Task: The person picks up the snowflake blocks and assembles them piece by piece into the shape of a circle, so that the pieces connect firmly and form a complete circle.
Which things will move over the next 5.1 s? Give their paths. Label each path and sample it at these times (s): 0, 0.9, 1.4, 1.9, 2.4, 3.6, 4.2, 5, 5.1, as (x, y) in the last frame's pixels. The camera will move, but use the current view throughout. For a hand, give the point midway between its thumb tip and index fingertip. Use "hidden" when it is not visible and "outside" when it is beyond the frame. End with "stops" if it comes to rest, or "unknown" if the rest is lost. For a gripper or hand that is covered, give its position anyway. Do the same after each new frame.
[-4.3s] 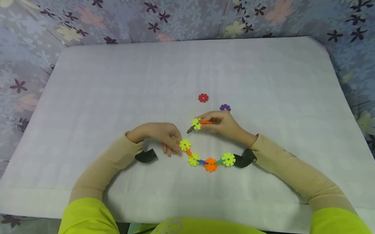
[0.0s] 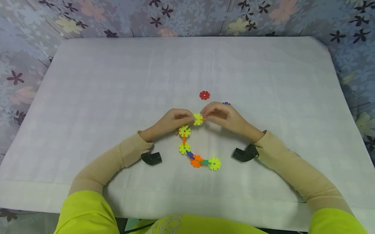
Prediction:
long multicolored snowflake block chain: (190, 155) (199, 154) (199, 154) (197, 154) (198, 156) (199, 157) (208, 161) stops
short brown-yellow-orange snowflake block chain: (198, 119) (192, 120) (192, 120) (192, 121) (193, 121) (192, 124) (189, 131) (186, 133) (186, 133)
blue snowflake block: hidden (211, 116) (211, 114) (209, 115) (210, 115) (206, 118) (201, 119) (199, 122) (199, 122)
red snowflake block: (204, 95) (204, 95) (204, 95) (204, 95) (204, 95) (204, 95) (204, 95) (209, 102) (209, 105)

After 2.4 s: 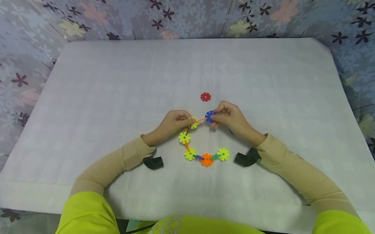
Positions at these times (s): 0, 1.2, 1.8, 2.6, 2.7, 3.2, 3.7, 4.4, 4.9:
long multicolored snowflake block chain: (199, 157) (200, 159) (209, 162) (209, 163) (209, 163) (209, 156) (211, 155) (211, 154) (214, 151)
short brown-yellow-orange snowflake block chain: (193, 123) (193, 126) (189, 132) (186, 135) (186, 135) (186, 127) (186, 132) (186, 127) (185, 130)
blue snowflake block: (210, 116) (207, 119) (202, 120) (200, 123) (200, 123) (196, 113) (198, 119) (195, 113) (196, 117)
red snowflake block: (206, 97) (206, 97) (206, 97) (209, 103) (209, 107) (212, 113) (208, 119) (203, 112) (205, 116)
purple snowflake block: (227, 106) (227, 106) (227, 106) (227, 106) (227, 106) (227, 106) (227, 106) (228, 108) (218, 110)
right hand: (218, 117) (215, 120) (209, 116) (213, 112) (214, 114) (216, 115) (213, 122) (229, 103) (224, 110)

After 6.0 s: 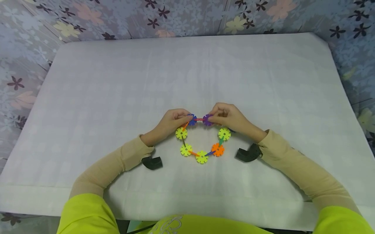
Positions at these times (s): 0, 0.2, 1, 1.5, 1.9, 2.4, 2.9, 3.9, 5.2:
long multicolored snowflake block chain: (210, 154) (210, 154) (212, 156) (219, 155) (219, 156) (217, 156) (215, 157) (215, 158) (214, 160)
short brown-yellow-orange snowflake block chain: (181, 133) (181, 133) (177, 145) (184, 145) (183, 149) (181, 148) stops
blue snowflake block: (192, 120) (192, 120) (182, 131) stops
red snowflake block: (200, 120) (199, 120) (191, 125) stops
purple snowflake block: (207, 120) (207, 121) (198, 123) (196, 116) (197, 121) stops
blue snowflake block: hidden hidden (233, 125) (209, 117) (206, 121) stops
right hand: (214, 119) (213, 119) (234, 124) (216, 117) (214, 125) stops

